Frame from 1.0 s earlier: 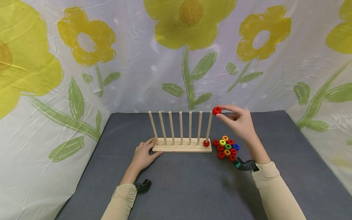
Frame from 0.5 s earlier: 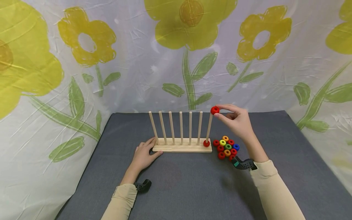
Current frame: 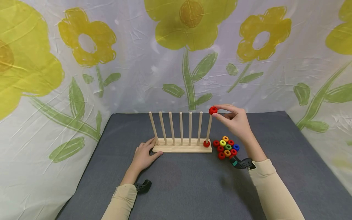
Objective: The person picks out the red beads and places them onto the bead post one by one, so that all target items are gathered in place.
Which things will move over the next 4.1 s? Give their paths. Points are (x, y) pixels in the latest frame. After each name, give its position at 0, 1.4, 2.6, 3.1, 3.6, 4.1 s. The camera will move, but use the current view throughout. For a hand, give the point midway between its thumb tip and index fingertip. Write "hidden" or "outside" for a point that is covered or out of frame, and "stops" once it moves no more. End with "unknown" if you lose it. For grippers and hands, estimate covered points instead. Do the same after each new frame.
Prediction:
red wooden ring bead: (213, 111) (212, 113) (207, 142) stops
right hand: (209, 111) (207, 114) (209, 115) (215, 117) (223, 122) (228, 131)

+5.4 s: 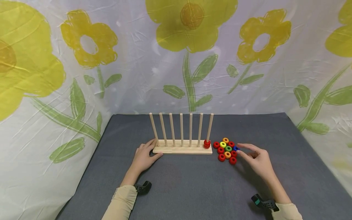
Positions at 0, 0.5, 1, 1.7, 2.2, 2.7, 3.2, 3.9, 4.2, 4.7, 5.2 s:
right hand: (232, 148) (230, 152) (228, 157) (228, 158) (228, 161) (228, 162) (227, 163) (227, 163) (227, 162) (231, 158) (231, 155)

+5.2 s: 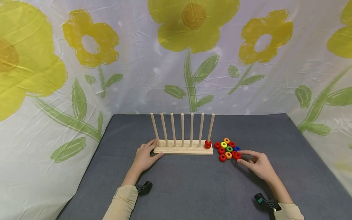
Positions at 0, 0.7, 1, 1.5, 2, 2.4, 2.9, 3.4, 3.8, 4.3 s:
red wooden ring bead: (238, 156) (237, 151) (237, 148) (234, 145) (232, 142) (231, 140) (230, 138) (228, 136) (226, 135) (225, 133)
right hand: (232, 156) (231, 151) (231, 149) (228, 146) (227, 143) (226, 140) (225, 138) (222, 137) (222, 135) (220, 134)

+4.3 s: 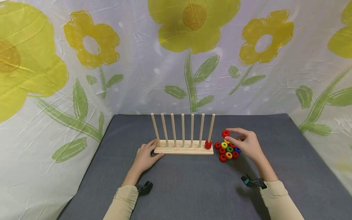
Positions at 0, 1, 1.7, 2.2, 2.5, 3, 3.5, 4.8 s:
red wooden ring bead: (225, 133) (222, 125) (221, 122) (221, 120) (221, 119) (221, 117) (220, 114) (214, 114)
right hand: (220, 134) (217, 125) (217, 122) (217, 121) (216, 120) (216, 118) (216, 115) (210, 115)

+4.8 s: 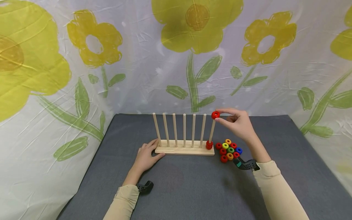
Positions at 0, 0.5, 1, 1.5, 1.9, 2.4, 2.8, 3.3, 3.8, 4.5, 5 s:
red wooden ring bead: (216, 115) (215, 116) (210, 141) stops
right hand: (211, 115) (210, 117) (211, 116) (213, 117) (220, 121) (225, 126) (227, 130) (229, 137) (230, 138) (234, 139) (233, 142)

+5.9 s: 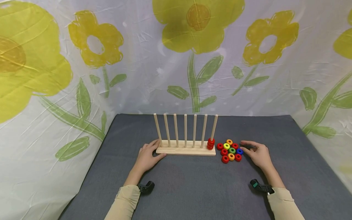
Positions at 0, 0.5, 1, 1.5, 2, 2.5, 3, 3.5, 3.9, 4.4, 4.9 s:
red wooden ring bead: (235, 146) (235, 146) (234, 146) (234, 146) (235, 146) (236, 145) (237, 144) (238, 141) (238, 139) (238, 137) (239, 135)
right hand: (235, 144) (231, 147) (230, 147) (230, 147) (230, 146) (231, 146) (232, 144) (233, 141) (233, 140) (233, 138) (234, 136)

